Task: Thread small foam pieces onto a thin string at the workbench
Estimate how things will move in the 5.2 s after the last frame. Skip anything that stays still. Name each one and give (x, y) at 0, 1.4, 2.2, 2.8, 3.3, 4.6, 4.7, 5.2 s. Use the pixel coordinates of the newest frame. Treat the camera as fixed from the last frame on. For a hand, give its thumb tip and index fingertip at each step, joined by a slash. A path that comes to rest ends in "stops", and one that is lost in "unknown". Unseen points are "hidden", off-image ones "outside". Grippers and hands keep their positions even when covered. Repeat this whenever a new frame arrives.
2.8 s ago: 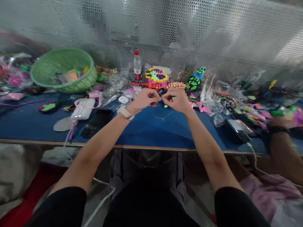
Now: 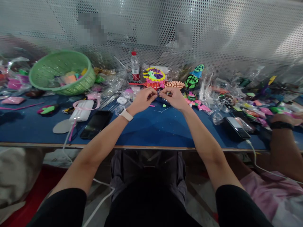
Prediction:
left hand: (157, 95)/(156, 97) (157, 92)/(158, 93) (161, 96)/(159, 90) (160, 94)/(157, 93) (156, 87)/(153, 95) (155, 93)/(158, 93) stops
right hand: (156, 94)/(161, 97) (158, 91)/(157, 94) (160, 87)/(159, 91) (159, 89)/(158, 91) (156, 92)/(156, 95) stops

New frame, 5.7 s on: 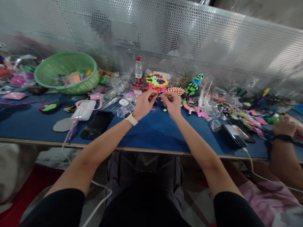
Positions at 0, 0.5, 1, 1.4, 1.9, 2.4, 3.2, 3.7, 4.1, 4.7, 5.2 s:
left hand: (157, 96)/(158, 96) (159, 96)/(158, 95) (158, 100)/(161, 95) (161, 101)/(160, 102) (162, 97)/(160, 100) (160, 93)/(162, 100) (158, 99)/(159, 100) (157, 98)/(158, 100) (159, 95)/(155, 102) (155, 98)/(161, 96) (157, 96)/(157, 93)
right hand: (159, 94)/(160, 96) (160, 94)/(161, 95) (161, 92)/(161, 97) (162, 91)/(160, 98) (164, 92)/(162, 94) (163, 92)/(162, 95) (158, 95)/(157, 100) (159, 95)/(159, 104) (159, 96)/(159, 105) (161, 93)/(158, 102) (160, 94)/(159, 102)

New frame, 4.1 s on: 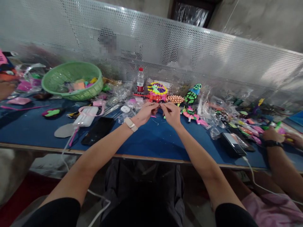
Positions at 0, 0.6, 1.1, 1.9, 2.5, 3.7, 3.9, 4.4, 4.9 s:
left hand: (160, 103)/(156, 109) (157, 106)/(161, 104) (158, 104)/(158, 101) (163, 111)/(161, 107) (150, 92)/(155, 101) (158, 105)/(160, 103) (159, 105)/(160, 105) (163, 107)/(162, 109) (163, 108)/(161, 105)
right hand: (161, 104)/(160, 112) (162, 101)/(159, 109) (162, 103)/(160, 110) (161, 103)/(159, 109) (165, 99)/(161, 104) (162, 101)/(159, 108) (163, 101)/(160, 109) (164, 101)/(161, 107) (164, 101)/(159, 105)

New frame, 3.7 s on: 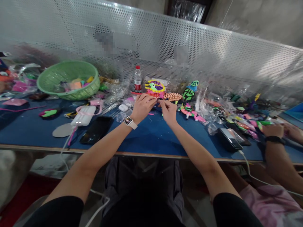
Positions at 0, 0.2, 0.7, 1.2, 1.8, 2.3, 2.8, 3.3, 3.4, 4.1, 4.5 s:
thin pale string: (159, 100) (159, 101) (161, 103) (160, 102) (162, 101) (164, 102) (158, 99) (166, 101) (167, 101) (161, 100) (159, 100)
left hand: (155, 103)/(158, 100) (157, 102)/(158, 102) (161, 104)/(160, 106) (160, 106)/(159, 103) (160, 103)/(161, 105) (160, 115)/(159, 118) (140, 88)/(148, 101) (157, 103)/(159, 104) (162, 107)/(161, 102) (154, 104)/(161, 100) (154, 101)/(158, 99)
right hand: (160, 99)/(157, 105) (160, 98)/(157, 107) (162, 99)/(158, 104) (161, 98)/(157, 103) (164, 94)/(160, 102) (165, 96)/(164, 106) (166, 96)/(160, 100) unknown

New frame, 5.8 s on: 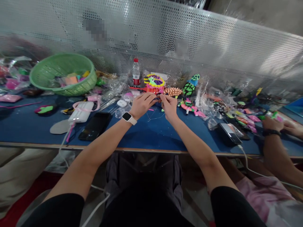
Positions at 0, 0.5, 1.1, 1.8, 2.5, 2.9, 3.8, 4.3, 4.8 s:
thin pale string: (159, 97) (158, 95) (165, 94) (160, 96) (159, 97) (159, 96) (159, 93) (163, 96) (160, 94)
left hand: (157, 101)/(157, 98) (155, 91)/(156, 99) (159, 103)/(165, 100) (155, 100)/(159, 97) (160, 97)/(157, 105) (159, 103)/(158, 99) (156, 94)/(155, 96) (160, 100)/(158, 104) (156, 96)/(155, 93)
right hand: (160, 92)/(156, 99) (160, 92)/(156, 99) (167, 89)/(163, 97) (159, 95)/(158, 103) (161, 93)/(158, 99) (162, 93)/(158, 99) (167, 89)/(163, 97) (172, 89)/(168, 100) (165, 92)/(167, 104)

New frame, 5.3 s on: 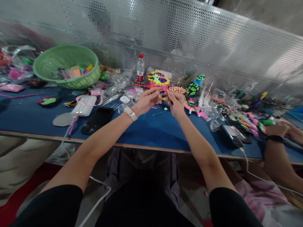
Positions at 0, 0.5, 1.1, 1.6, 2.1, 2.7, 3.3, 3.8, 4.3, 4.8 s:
left hand: (161, 90)/(164, 91) (159, 96)/(161, 95) (159, 96)/(162, 98) (160, 101)/(161, 99) (157, 95)/(161, 93) (159, 91)/(159, 91) (158, 95)/(159, 96) (159, 97)/(161, 97) (159, 101)/(159, 100) (160, 101)/(159, 98)

